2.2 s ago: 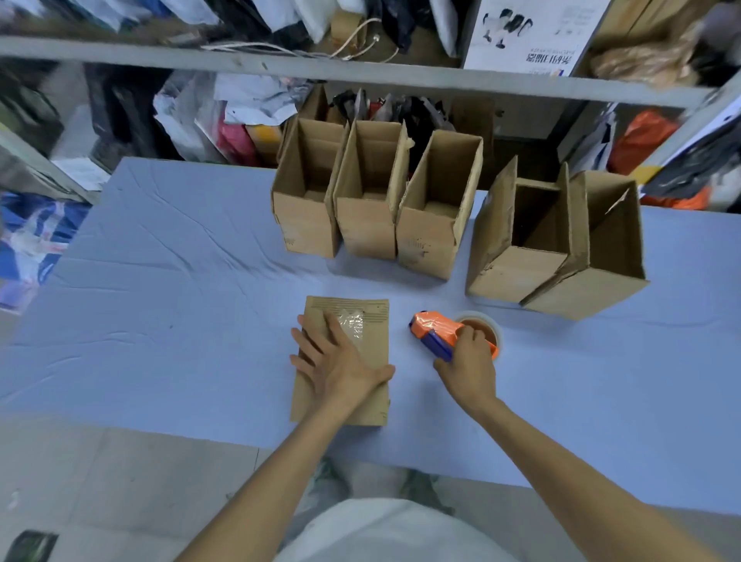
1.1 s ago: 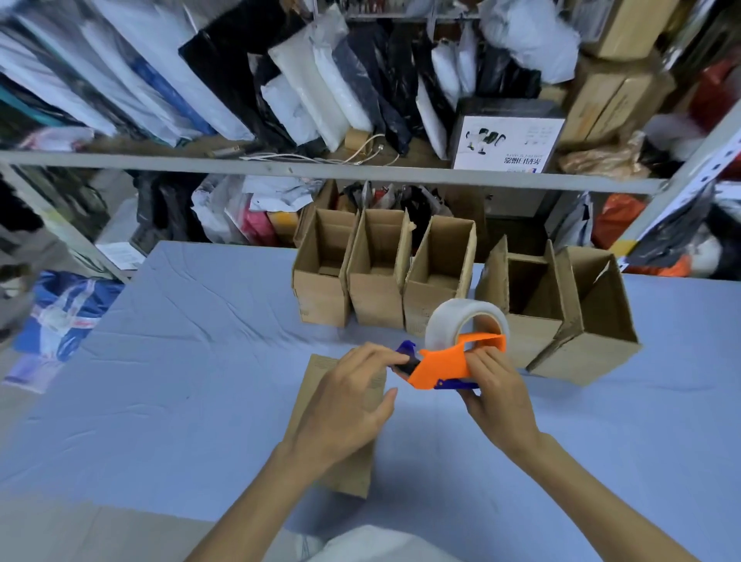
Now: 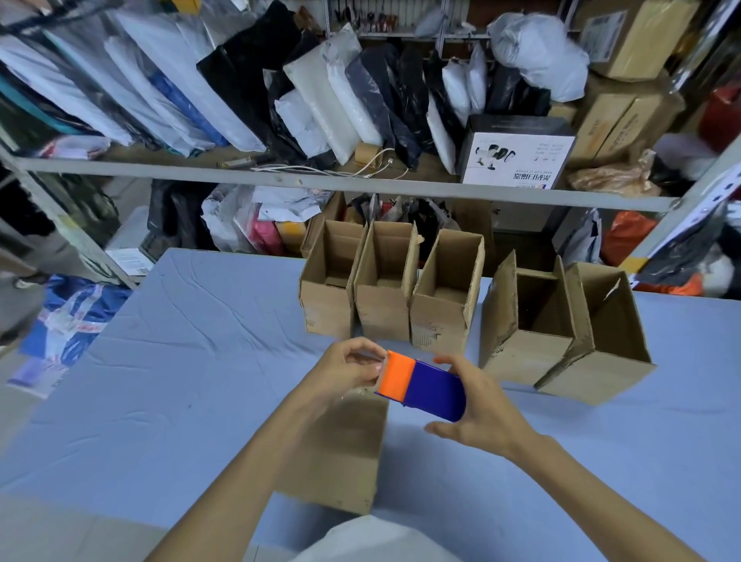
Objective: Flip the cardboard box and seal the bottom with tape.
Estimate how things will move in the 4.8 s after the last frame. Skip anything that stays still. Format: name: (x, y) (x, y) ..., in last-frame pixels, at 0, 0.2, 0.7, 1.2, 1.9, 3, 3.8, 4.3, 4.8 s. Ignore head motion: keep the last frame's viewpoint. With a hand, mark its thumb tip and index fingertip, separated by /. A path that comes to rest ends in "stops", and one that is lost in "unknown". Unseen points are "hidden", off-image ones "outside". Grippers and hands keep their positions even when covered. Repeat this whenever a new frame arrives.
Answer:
small closed cardboard box: (337, 443) (337, 443) (337, 443) (337, 443) (337, 443) (337, 443) (340, 443) (340, 441) (352, 440)
orange and blue tape dispenser: (421, 387) (419, 383) (419, 377) (420, 369) (459, 382) (453, 383) stops
left hand: (380, 366)/(385, 358) (374, 364)/(380, 360) (376, 366)/(383, 368) (367, 363)/(380, 365) (360, 369)/(363, 370) (367, 376)/(368, 372) (368, 370)/(351, 347) (393, 378)/(344, 349) (406, 396)/(359, 363)
right hand: (421, 428)/(428, 361) (425, 422)/(427, 363) (415, 413)/(426, 359) (417, 400)/(427, 353) (456, 410)/(463, 366) (450, 408)/(458, 364) (445, 409)/(454, 364) stops

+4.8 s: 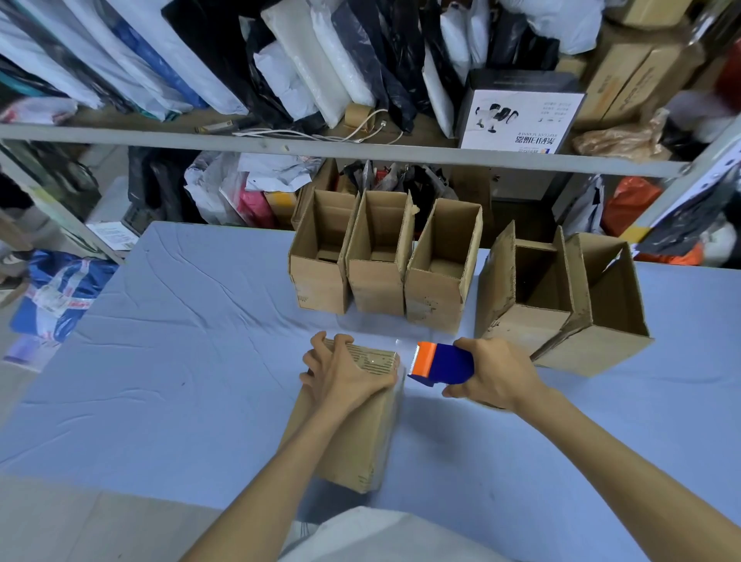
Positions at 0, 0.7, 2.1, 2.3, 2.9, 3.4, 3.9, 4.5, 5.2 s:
small closed cardboard box: (345, 417) (344, 424) (325, 411) (324, 411) (320, 410) (323, 410) (322, 404) (355, 377) (360, 371)
orange and blue tape dispenser: (443, 364) (385, 360) (432, 386) (416, 380) (447, 404) (457, 392) (439, 418) stops
left hand: (400, 373)/(352, 340) (359, 363)/(333, 339) (380, 388)/(334, 331) (378, 390)/(330, 331) (372, 386)/(325, 330) (375, 387)/(326, 332) (382, 373)/(318, 324) (325, 342)/(323, 332) (336, 334)/(340, 330)
right hand: (439, 389)/(449, 341) (382, 372)/(399, 329) (420, 397)/(437, 355) (407, 383)/(418, 345) (447, 414)/(459, 388) (464, 410)/(454, 370) (391, 378)/(396, 358) (391, 351)/(393, 333) (392, 340)/(395, 328)

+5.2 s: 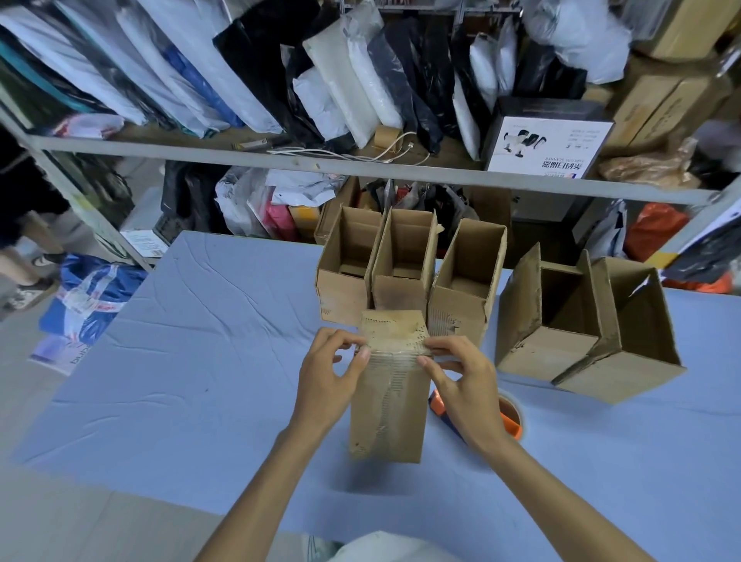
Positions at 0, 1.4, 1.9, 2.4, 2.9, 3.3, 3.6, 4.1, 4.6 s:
small closed cardboard box: (390, 386) (385, 396) (383, 395) (389, 396) (381, 397) (383, 394) (387, 389) (385, 420) (376, 399)
left hand: (365, 348)/(369, 345) (353, 361)/(357, 365) (354, 359)/(337, 336) (368, 362)/(347, 336) (350, 357)/(339, 337) (344, 357)/(341, 338) (346, 347)/(348, 334) (353, 381)/(344, 362) (354, 413)/(340, 357)
right hand: (420, 356)/(424, 345) (415, 361)/(419, 367) (416, 363)/(436, 339) (394, 360)/(419, 346) (398, 349)/(401, 346) (417, 347)/(405, 343) (391, 389)/(409, 336) (425, 364)/(430, 379) (406, 421)/(414, 378)

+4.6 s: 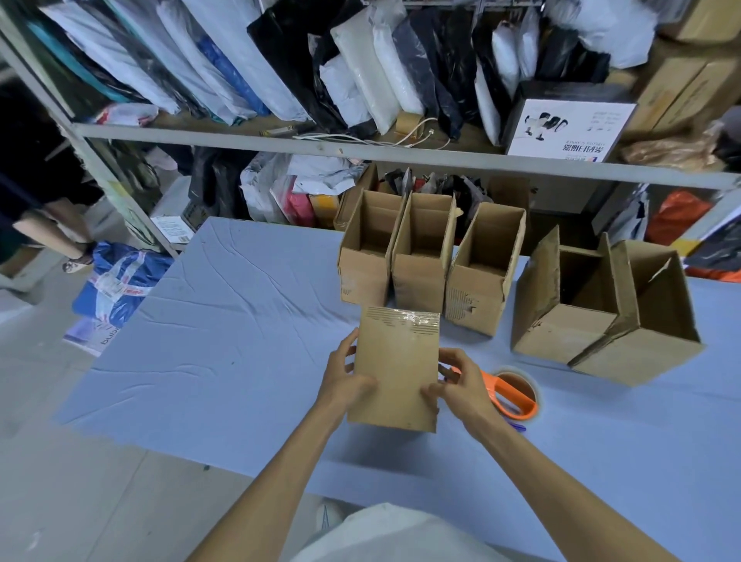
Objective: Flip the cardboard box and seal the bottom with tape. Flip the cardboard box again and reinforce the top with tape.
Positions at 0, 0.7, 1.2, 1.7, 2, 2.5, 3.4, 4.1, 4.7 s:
small closed cardboard box: (396, 369) (397, 355) (401, 354) (398, 346) stops
orange and blue tape dispenser: (501, 395) (501, 395) (510, 370) (515, 355) (536, 313) (500, 328) (502, 349) (511, 370) (548, 393)
left hand: (375, 381)/(361, 330) (381, 381)/(362, 333) (411, 383)/(385, 341) (427, 385)/(385, 334) (451, 365)/(466, 330) (437, 335)/(440, 341) (423, 345)/(421, 352) (416, 367)/(413, 375) (381, 373)/(386, 376)
right hand: (424, 391)/(431, 352) (429, 378)/(439, 369) (470, 413)/(488, 401) (492, 398)/(501, 385) (505, 373)/(510, 365) (472, 386)/(476, 346) (458, 404)/(472, 358) (462, 412)/(477, 382) (513, 430)/(524, 402)

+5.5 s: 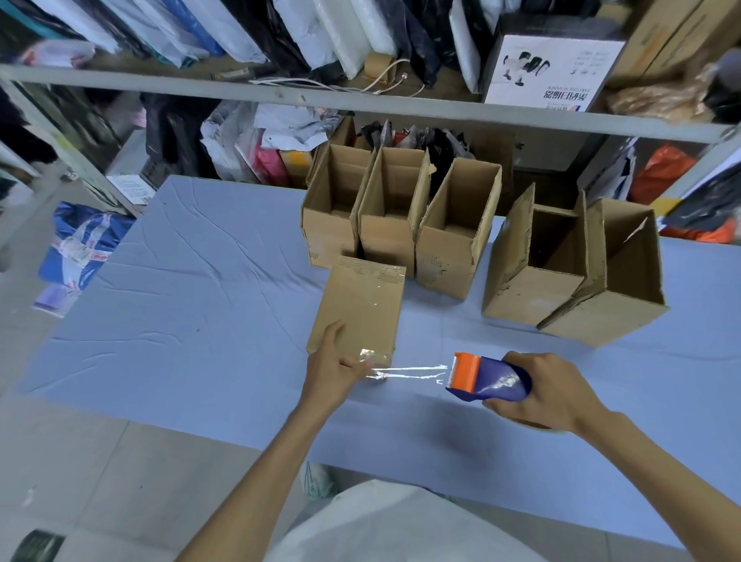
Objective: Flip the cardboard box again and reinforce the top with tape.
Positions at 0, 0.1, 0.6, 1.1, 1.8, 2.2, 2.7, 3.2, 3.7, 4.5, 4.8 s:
small closed cardboard box: (358, 317) (357, 317) (357, 317) (357, 313) (360, 313) (361, 312) (362, 313) (369, 311) (392, 313) (371, 317) (372, 316)
orange and blue tape dispenser: (489, 379) (487, 380) (487, 374) (486, 376) (488, 377) (489, 377) (490, 375) (496, 369) (453, 362) (418, 358) (437, 361)
left hand: (370, 360)/(345, 322) (369, 358)/(338, 321) (369, 354)/(330, 324) (371, 350)/(321, 326) (372, 348)/(300, 317) (369, 346)/(299, 313) (391, 350)/(347, 299) (393, 337)/(344, 299) (371, 327)/(359, 315) (367, 346)/(358, 306) (366, 346)/(355, 306)
right hand: (485, 408)/(496, 372) (483, 407)/(495, 374) (484, 403)/(495, 366) (483, 403)/(494, 374) (484, 402)/(495, 374) (481, 402)/(491, 367) (481, 398)/(492, 367) (483, 395)/(497, 362) (451, 388)/(468, 352) (426, 384)/(437, 345) (443, 391)/(449, 348)

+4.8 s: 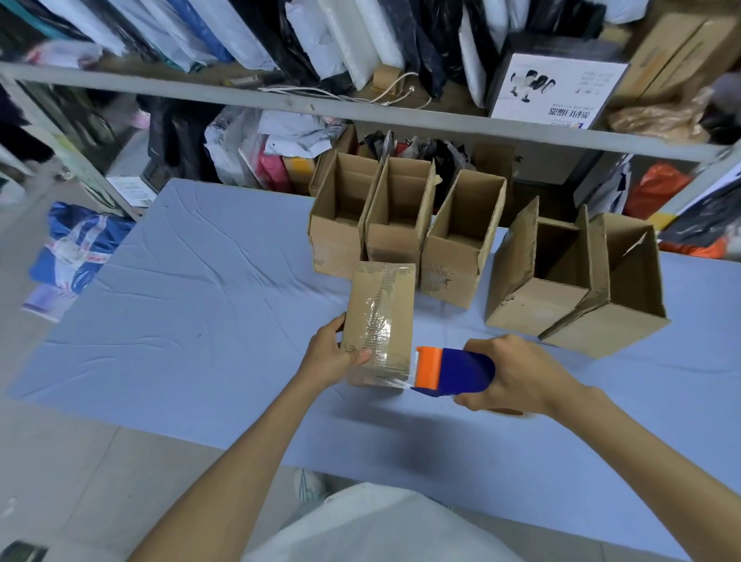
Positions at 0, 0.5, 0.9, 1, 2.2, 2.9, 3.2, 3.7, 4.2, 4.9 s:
small closed cardboard box: (380, 324) (384, 325) (384, 323) (383, 323) (378, 322) (386, 323) (385, 311) (367, 321) (398, 326) (403, 330)
orange and blue tape dispenser: (454, 372) (454, 370) (462, 358) (477, 337) (494, 363) stops
left hand: (373, 355)/(362, 314) (375, 351)/(368, 313) (373, 351)/(367, 313) (373, 350)/(367, 313) (377, 339)/(338, 318) (372, 309)/(365, 260) (368, 297)/(379, 272) (353, 285)/(336, 267) (375, 304)/(369, 291) (383, 298)/(381, 304)
right hand: (453, 401)/(458, 358) (443, 392)/(456, 358) (453, 376)/(470, 350) (461, 356)/(483, 329) (422, 377)/(419, 352) (383, 370)/(425, 264) (392, 346)/(423, 266) (402, 305)/(421, 277) (429, 309)/(430, 290) (433, 311)/(436, 312)

